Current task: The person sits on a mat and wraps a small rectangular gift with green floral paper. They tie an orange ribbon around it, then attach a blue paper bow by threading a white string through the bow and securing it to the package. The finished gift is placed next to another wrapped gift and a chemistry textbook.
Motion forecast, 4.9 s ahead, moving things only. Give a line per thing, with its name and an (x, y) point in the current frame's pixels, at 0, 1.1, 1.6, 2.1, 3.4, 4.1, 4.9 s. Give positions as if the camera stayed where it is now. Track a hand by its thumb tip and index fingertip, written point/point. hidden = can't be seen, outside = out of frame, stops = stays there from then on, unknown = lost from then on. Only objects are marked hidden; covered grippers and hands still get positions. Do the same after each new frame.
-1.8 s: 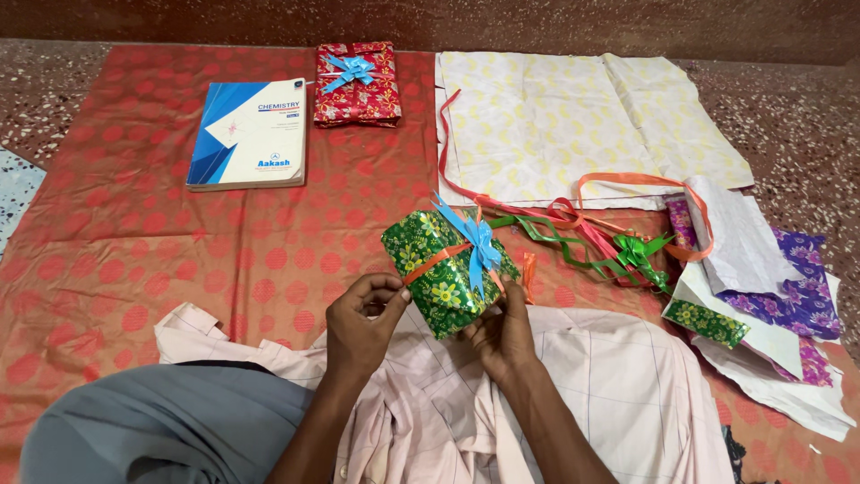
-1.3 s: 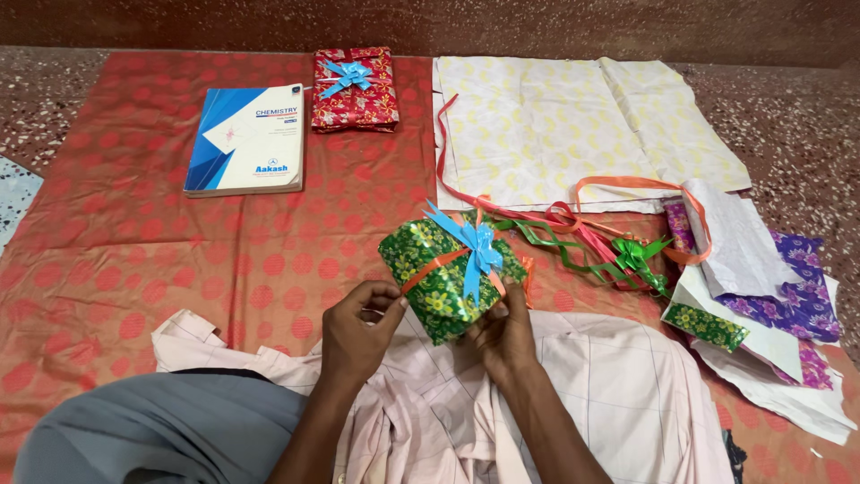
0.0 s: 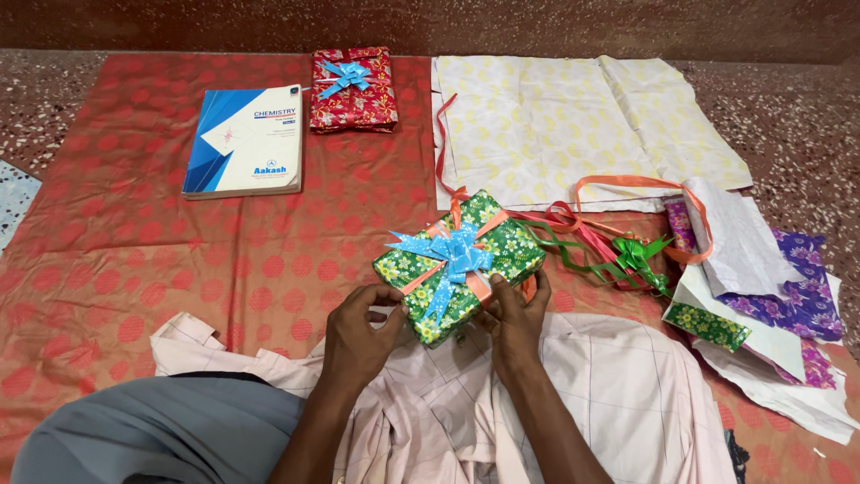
green floral gift with blue bow: (457, 266) (440, 287) (438, 292) (412, 298) (407, 307) (418, 312) (412, 274)
left hand: (403, 307)/(398, 295) (403, 332)/(372, 255) (405, 329)/(388, 269) (401, 318)/(380, 253) (380, 337)/(386, 286) (376, 345)/(390, 298) (346, 267)/(364, 261)
right hand: (497, 280)/(534, 268) (476, 284)/(516, 227) (457, 288)/(468, 243) (431, 302)/(441, 252) (416, 330)/(403, 268) (398, 257)/(406, 270) (475, 262)/(456, 253)

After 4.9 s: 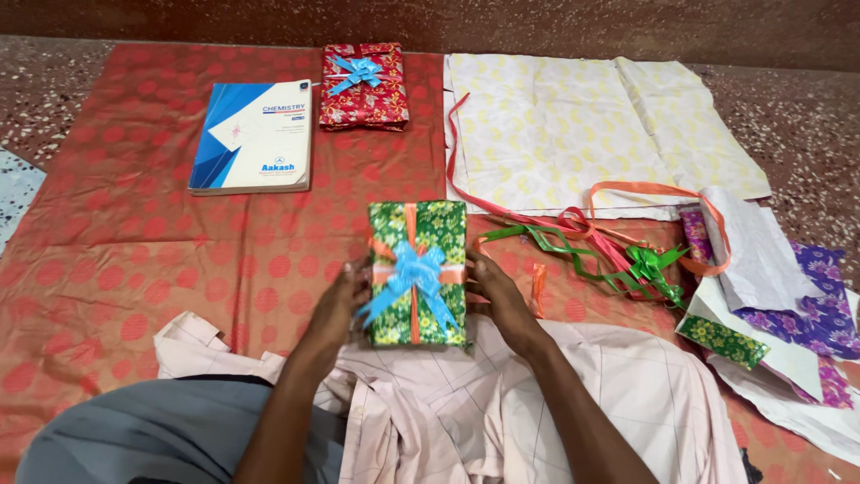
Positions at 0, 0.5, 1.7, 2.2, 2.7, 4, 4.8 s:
green floral gift with blue bow: (418, 274) (419, 273) (409, 273) (437, 284) (443, 296) (420, 231) (430, 167)
left hand: (351, 266)/(369, 260) (370, 286)/(375, 285) (404, 304)/(408, 270) (352, 272)/(347, 256) (378, 301)/(386, 280) (371, 250)/(369, 218) (341, 173)/(348, 155)
right hand: (483, 263)/(463, 253) (454, 308)/(462, 261) (417, 311)/(421, 268) (490, 274)/(484, 269) (487, 298)/(476, 290) (470, 256)/(465, 227) (469, 189)/(477, 172)

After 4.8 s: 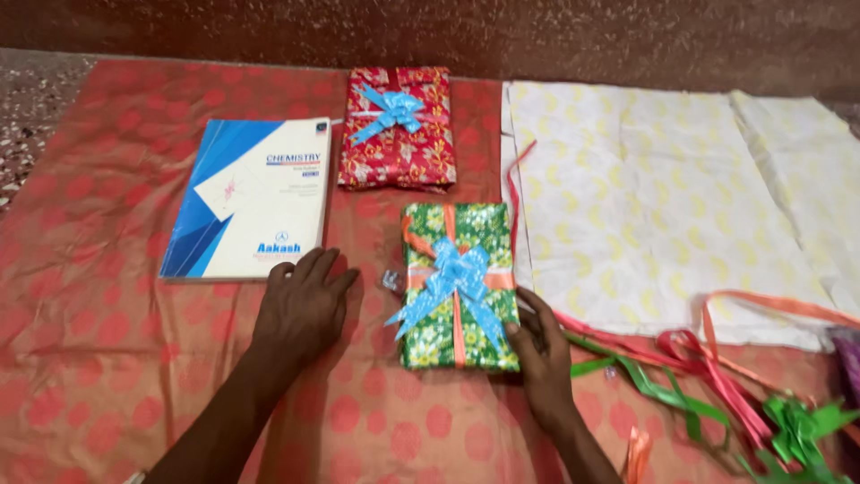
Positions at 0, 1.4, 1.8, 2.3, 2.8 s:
green floral gift with blue bow: (458, 286) (450, 244) (409, 292) (416, 306) (414, 307)
blue and white chemistry textbook: (251, 199) (251, 199) (251, 199) (249, 244) (170, 252)
left hand: (341, 298)/(351, 272) (370, 284)/(361, 257) (330, 286)/(340, 260) (321, 313)/(314, 269) (258, 310)/(246, 265)
right hand: (511, 326)/(521, 293) (498, 269)/(497, 255) (468, 314)/(465, 297) (469, 328)/(465, 309) (468, 327)/(462, 309)

